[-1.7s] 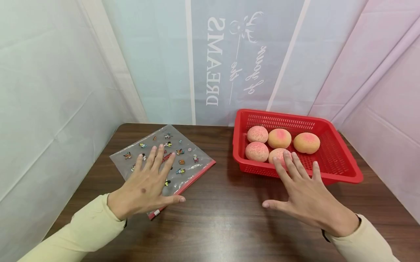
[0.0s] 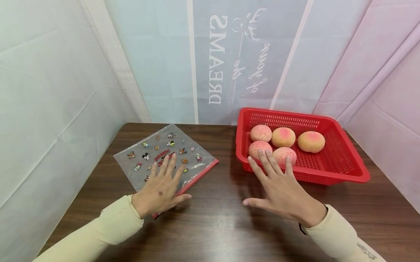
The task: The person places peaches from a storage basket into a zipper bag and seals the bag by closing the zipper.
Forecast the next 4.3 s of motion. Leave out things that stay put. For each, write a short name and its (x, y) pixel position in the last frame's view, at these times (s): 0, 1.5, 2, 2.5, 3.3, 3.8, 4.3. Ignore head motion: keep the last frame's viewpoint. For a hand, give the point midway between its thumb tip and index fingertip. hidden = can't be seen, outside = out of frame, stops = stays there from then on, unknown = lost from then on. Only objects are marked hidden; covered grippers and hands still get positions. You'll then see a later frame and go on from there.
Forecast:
left hand: (189, 181) (189, 184) (188, 186) (188, 187) (190, 184) (186, 178) (183, 167)
right hand: (250, 180) (235, 182) (227, 187) (219, 195) (216, 198) (215, 195) (216, 193)

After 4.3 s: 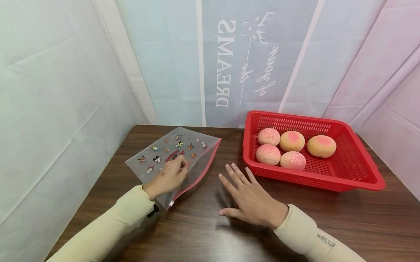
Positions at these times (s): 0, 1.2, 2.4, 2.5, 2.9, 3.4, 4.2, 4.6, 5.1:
clear zipper bag with cartoon prints and red zip: (175, 159) (176, 162) (175, 161) (175, 161) (181, 157) (183, 149) (187, 146) (186, 148) (185, 144)
left hand: (190, 169) (185, 156) (185, 153) (184, 150) (181, 142) (174, 135) (164, 135) (170, 132) (180, 119)
right hand: (222, 196) (209, 172) (198, 158) (201, 156) (211, 148) (220, 141) (237, 133) (231, 135) (220, 127)

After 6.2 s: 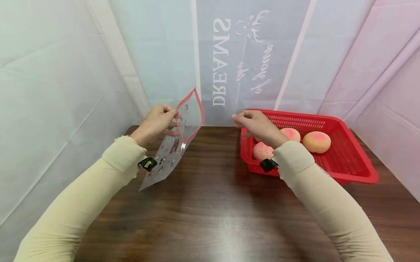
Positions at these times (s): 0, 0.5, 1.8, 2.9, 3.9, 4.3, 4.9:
speckled pink peach: (265, 135) (265, 135) (265, 135) (259, 134) (259, 134) (261, 129) (260, 120)
right hand: (238, 122) (247, 123) (258, 134) (259, 132) (260, 136) (264, 128) (264, 117)

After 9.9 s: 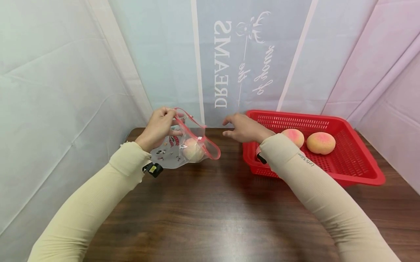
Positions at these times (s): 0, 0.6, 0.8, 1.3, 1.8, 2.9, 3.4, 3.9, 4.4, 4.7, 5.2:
speckled pink peach: (193, 150) (194, 150) (194, 150) (194, 149) (194, 149) (176, 149) stops
left hand: (178, 114) (178, 113) (178, 113) (177, 111) (177, 112) (171, 107) (171, 105) (173, 105) (171, 105) stops
right hand: (227, 131) (224, 139) (224, 140) (223, 145) (223, 148) (221, 127) (233, 124) (242, 121) (249, 124) (253, 127) (257, 136)

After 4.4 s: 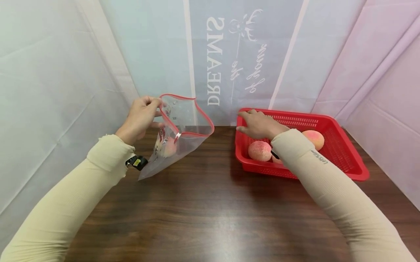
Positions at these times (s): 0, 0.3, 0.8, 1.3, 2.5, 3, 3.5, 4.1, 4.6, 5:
speckled pink peach: (260, 151) (260, 151) (260, 151) (260, 151) (252, 151) (250, 151) (253, 145) (253, 133) (251, 125) (249, 121)
left hand: (163, 103) (162, 104) (161, 103) (157, 103) stops
right hand: (242, 122) (246, 125) (250, 134) (251, 140) (253, 149) (254, 152) (256, 146) (256, 133) (256, 125) (254, 120)

